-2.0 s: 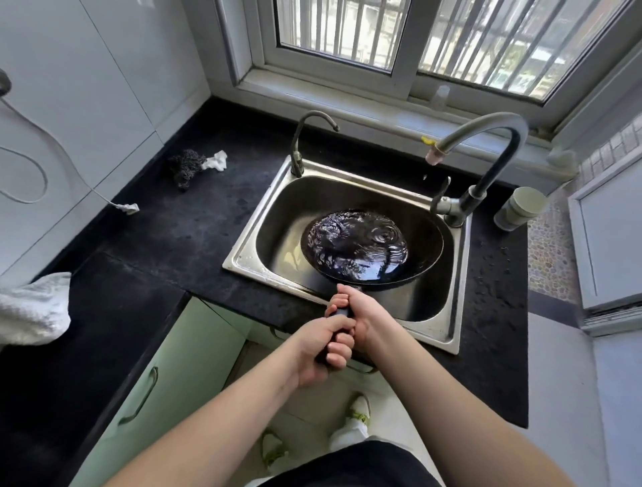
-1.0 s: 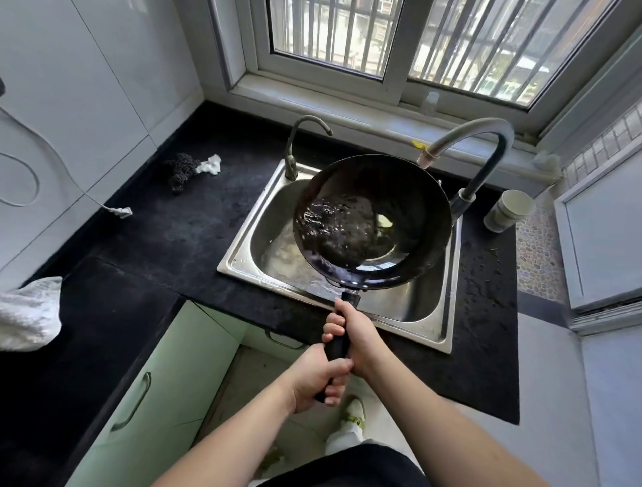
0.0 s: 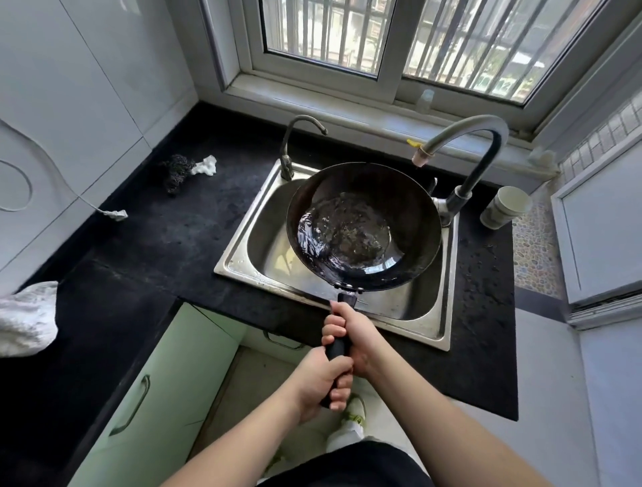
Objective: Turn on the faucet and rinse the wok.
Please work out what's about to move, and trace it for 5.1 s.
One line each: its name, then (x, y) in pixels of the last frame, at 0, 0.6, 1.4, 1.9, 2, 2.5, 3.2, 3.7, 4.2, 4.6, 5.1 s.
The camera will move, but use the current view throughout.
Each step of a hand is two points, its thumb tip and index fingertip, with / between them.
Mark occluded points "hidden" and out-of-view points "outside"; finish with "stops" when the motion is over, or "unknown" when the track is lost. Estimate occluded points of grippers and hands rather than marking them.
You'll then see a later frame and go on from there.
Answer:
black wok: (363, 227) (353, 232) (350, 239) (356, 236) (353, 235) (355, 237) (346, 236) (349, 222) (344, 190) (379, 160) (432, 157)
left hand: (350, 367)/(342, 370) (346, 359)/(341, 363) (349, 361)/(343, 364) (349, 370)/(346, 375) (346, 367)/(343, 372) (337, 362)/(337, 372) (306, 347)/(297, 360) (304, 345)/(294, 342) (306, 352)/(301, 345) (315, 345)/(316, 330) (311, 340)/(310, 334)
right hand: (328, 304)/(340, 315) (321, 302)/(334, 310) (322, 305)/(338, 315) (326, 311)/(343, 322) (324, 309)/(342, 320) (319, 304)/(335, 314) (297, 306)/(303, 311) (290, 298)/(299, 306) (289, 300)/(297, 304) (295, 293)/(301, 301) (292, 287)/(299, 297)

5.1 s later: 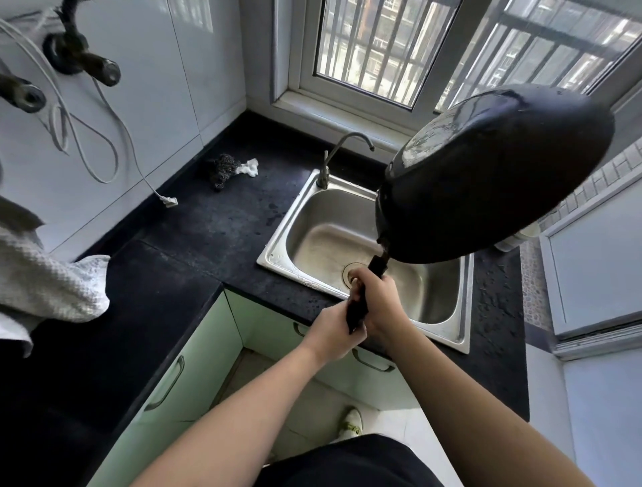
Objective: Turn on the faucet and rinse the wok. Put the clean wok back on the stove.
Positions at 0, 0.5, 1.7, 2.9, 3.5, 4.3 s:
black wok: (490, 174) (502, 170) (381, 229) (417, 228) (433, 233) (393, 296)
left hand: (362, 325)/(360, 320) (370, 316)/(368, 313) (354, 342)/(350, 342) (398, 351)/(399, 350) (409, 360)/(409, 361) (403, 449)/(405, 481)
right hand: (350, 276)/(359, 283) (360, 275)/(368, 284) (335, 294)/(339, 301) (369, 299)/(381, 314) (376, 307)/(393, 312) (378, 373)/(350, 386)

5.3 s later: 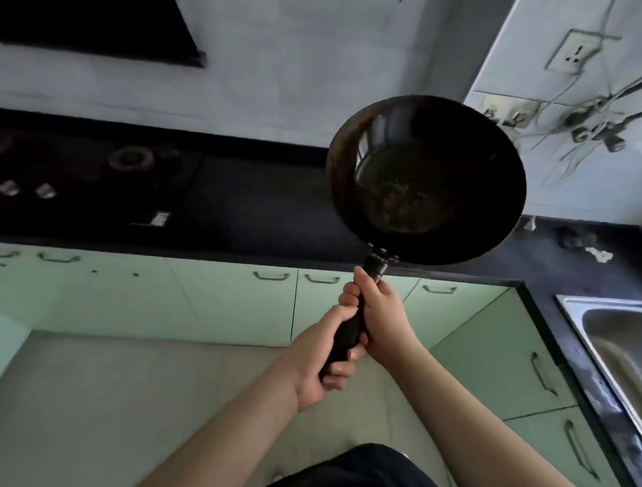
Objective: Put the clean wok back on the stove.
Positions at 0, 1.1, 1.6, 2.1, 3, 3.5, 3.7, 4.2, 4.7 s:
black wok: (425, 181) (69, 144) outside outside outside outside outside outside outside
left hand: (358, 305)/(362, 342) (149, 255)/(163, 268) outside outside outside outside outside outside outside
right hand: (355, 270)/(357, 288) (103, 239)/(120, 246) outside outside outside outside outside outside outside

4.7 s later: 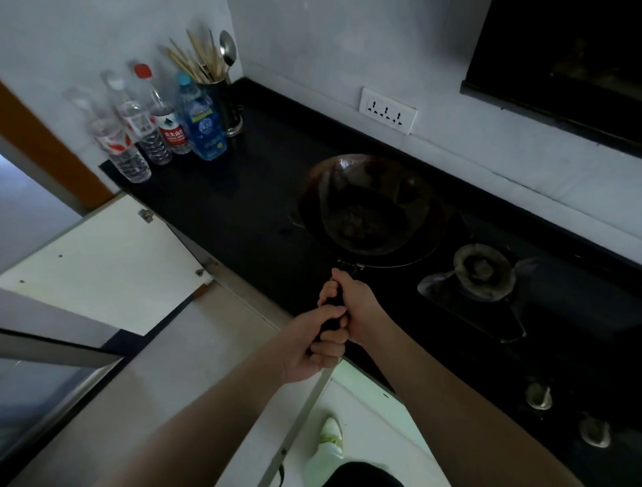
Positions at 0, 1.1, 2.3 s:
left hand: (348, 311)/(344, 325) (329, 310)/(328, 324) (310, 296)/(309, 319)
right hand: (331, 272)/(334, 284) (319, 272)/(316, 283) (312, 279)/(300, 288)

